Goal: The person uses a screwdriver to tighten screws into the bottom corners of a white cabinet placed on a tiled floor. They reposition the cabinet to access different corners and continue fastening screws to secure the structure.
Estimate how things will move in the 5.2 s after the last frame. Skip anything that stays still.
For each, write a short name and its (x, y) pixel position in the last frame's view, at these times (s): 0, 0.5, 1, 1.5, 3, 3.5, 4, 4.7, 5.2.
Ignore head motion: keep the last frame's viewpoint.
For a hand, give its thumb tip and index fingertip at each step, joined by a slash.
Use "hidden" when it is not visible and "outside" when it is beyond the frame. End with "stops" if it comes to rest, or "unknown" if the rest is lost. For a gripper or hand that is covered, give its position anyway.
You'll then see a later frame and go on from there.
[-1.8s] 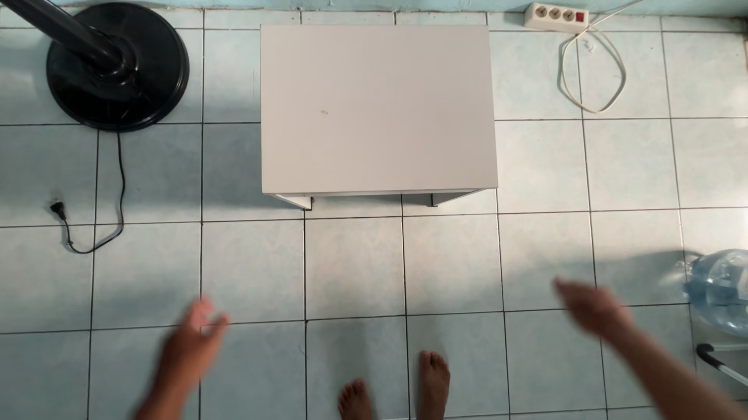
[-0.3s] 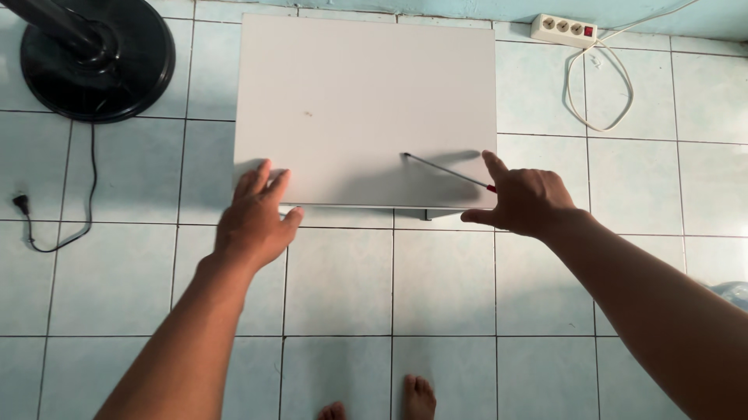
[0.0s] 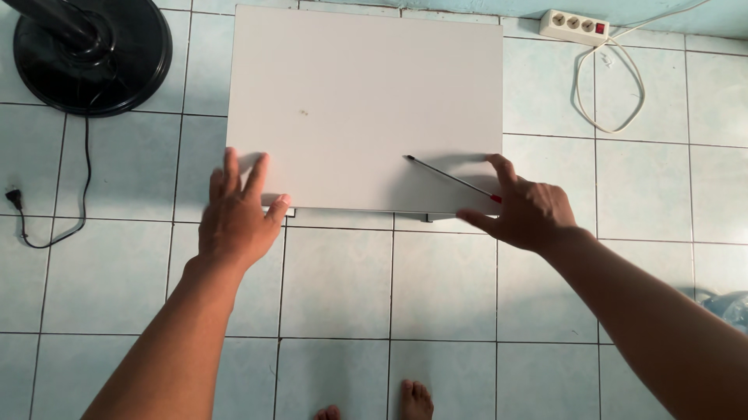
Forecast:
white cabinet: (366, 111) (371, 118) (383, 120) (413, 149) (352, 130) (354, 144) (371, 126) (386, 90) (391, 89)
screwdriver with red and black handle: (479, 190) (509, 176) (528, 172) (571, 142) (477, 172) (485, 230) (492, 279) (526, 162) (528, 157)
left hand: (285, 201)/(260, 154) (288, 206)/(232, 181) (311, 207)/(279, 191) (379, 258)/(314, 244) (266, 208)/(237, 222) (282, 261)/(292, 260) (286, 235)/(304, 237) (270, 34)/(291, 72) (274, 43)/(299, 76)
right hand: (463, 218)/(497, 157) (494, 179)/(498, 213) (515, 180)/(518, 198) (550, 152)/(569, 165) (453, 172)/(449, 197) (464, 243)/(460, 247) (485, 243)/(485, 252) (512, 127)/(515, 137) (517, 131)/(518, 138)

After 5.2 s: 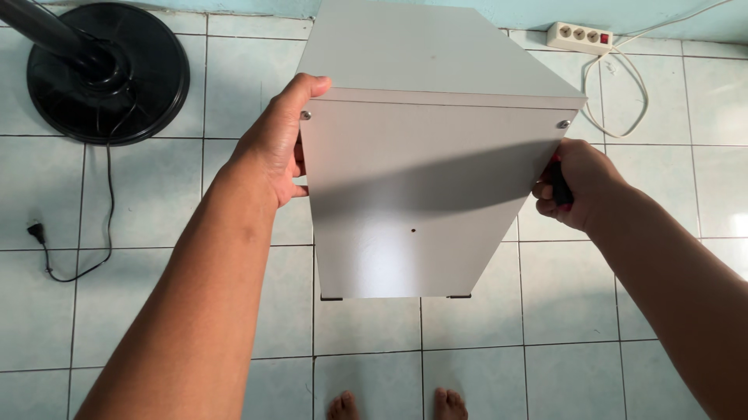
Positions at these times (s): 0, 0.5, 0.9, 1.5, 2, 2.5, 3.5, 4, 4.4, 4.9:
white cabinet: (423, 117) (405, 137) (391, 123) (392, 121) (372, 132) (338, 116) (301, 120) (288, 120) (291, 127) (330, 116)
screwdriver with red and black handle: (557, 177) (522, 255) (469, 264) (399, 275) (519, 214) (536, 116) (411, 249) (479, 150) (476, 117) (490, 156)
left hand: (326, 82)/(332, 106) (300, 188)/(313, 203) (248, 199)/(262, 185) (296, 134)/(267, 125) (413, 234)/(378, 169) (375, 225)/(353, 157) (216, 189)/(259, 124) (298, 250)/(222, 219) (342, 260)/(328, 252) (323, 244)/(319, 240)
right hand: (544, 152)/(547, 160) (514, 226)/(515, 230) (467, 217)/(461, 221) (399, 229)/(398, 234) (509, 205)/(488, 220) (516, 113)/(515, 140) (391, 255)/(393, 272) (464, 172)/(458, 191) (465, 124)/(461, 138) (484, 171)/(488, 182)

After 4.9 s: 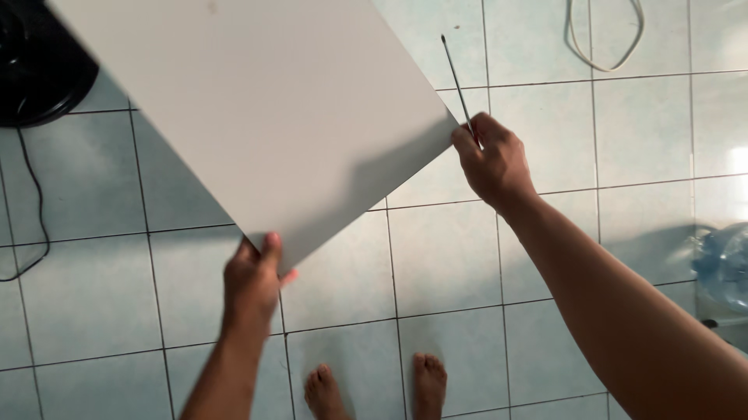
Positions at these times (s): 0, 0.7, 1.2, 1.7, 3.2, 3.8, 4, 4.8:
white cabinet: (257, 76) (346, 70) (355, 77) (336, 109) stops
screwdriver with red and black handle: (466, 114) (479, 128) (491, 123) (495, 169) (522, 179) (458, 213) (459, 212) (465, 205)
left hand: (274, 232)/(274, 225) (238, 108)/(245, 138) (241, 136)/(249, 144) (255, 173)/(264, 173) (377, 218)/(379, 215) (362, 151)/(367, 97) (351, 159)/(367, 110) (347, 160)/(363, 99)
right hand: (459, 134)/(465, 147) (467, 150)/(473, 168) (476, 137)/(477, 156) (474, 177)/(481, 200) (512, 206)/(480, 208) (457, 229)/(443, 232) (458, 227)/(442, 232) (465, 228)/(452, 224)

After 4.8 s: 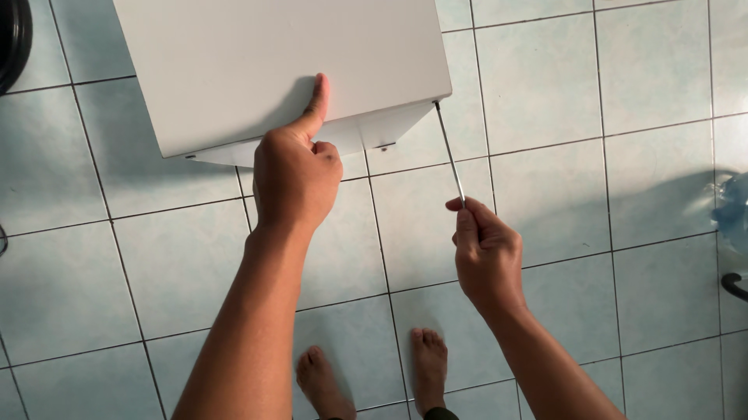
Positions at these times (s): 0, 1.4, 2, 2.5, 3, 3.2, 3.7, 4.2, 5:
small metal screw: (436, 103) (427, 103) (422, 108) (419, 115) (419, 109) (420, 113) (425, 108) (426, 105) (423, 111)
left hand: (314, 146)/(324, 72) (450, 166)/(451, 179) (442, 171)/(449, 183) (444, 173)/(444, 197) (447, 163)/(448, 190) (445, 158)/(452, 183) (446, 154)/(438, 177) (447, 155)/(440, 173) (441, 154)/(439, 170)
right hand: (459, 213)/(445, 210) (459, 215)/(445, 192) (466, 226)/(445, 210) (479, 222)/(450, 213) (466, 228)/(453, 207) (473, 224)/(446, 215) (453, 228)/(441, 208) (452, 225)/(442, 221) (457, 250)/(437, 241)

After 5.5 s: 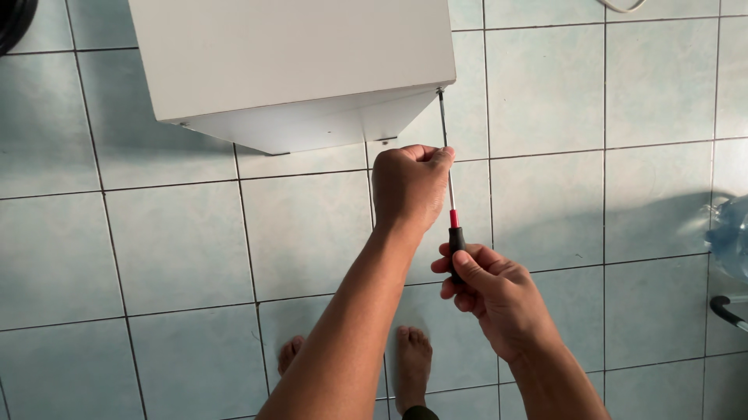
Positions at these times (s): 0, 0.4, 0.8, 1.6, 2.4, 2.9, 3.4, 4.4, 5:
screwdriver with red and black handle: (451, 190) (449, 190) (447, 191) (443, 196) (445, 199) (441, 202) (446, 202) stops
right hand: (461, 252)/(445, 255) (466, 261)/(439, 256) (449, 266)/(452, 261) (450, 270)/(440, 268) (461, 273)/(431, 267) (438, 278)/(439, 272) (445, 272)/(456, 266) (455, 276)/(450, 276) (458, 274)/(453, 272)

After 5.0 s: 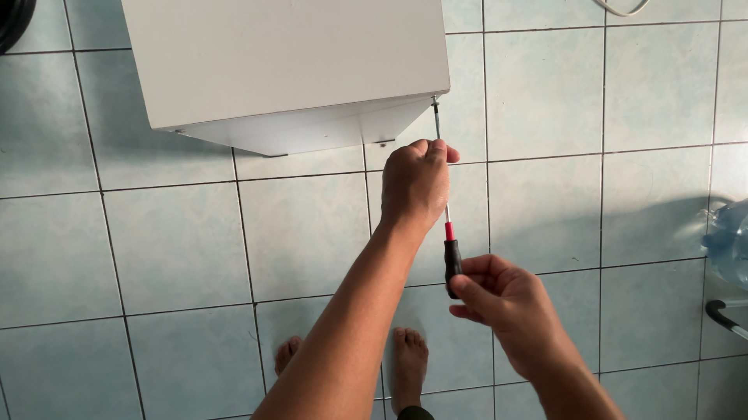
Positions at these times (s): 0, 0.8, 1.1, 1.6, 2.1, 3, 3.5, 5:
screwdriver with red and black handle: (446, 204) (442, 208) (444, 207) (445, 206) (448, 204) (451, 204) (452, 208) (468, 207)
left hand: (436, 144)/(454, 165) (437, 143)/(451, 170) (434, 140)/(451, 165) (432, 137)/(451, 162) (433, 136)/(454, 159) (453, 197)/(458, 223) (453, 191)/(447, 207) (456, 111)/(443, 128)
right hand: (456, 275)/(452, 272) (456, 276)/(434, 274) (447, 280)/(447, 278) (451, 274)/(442, 272) (463, 267)/(435, 271) (464, 274)/(456, 279) (465, 272)/(444, 270) (476, 241)/(455, 254)

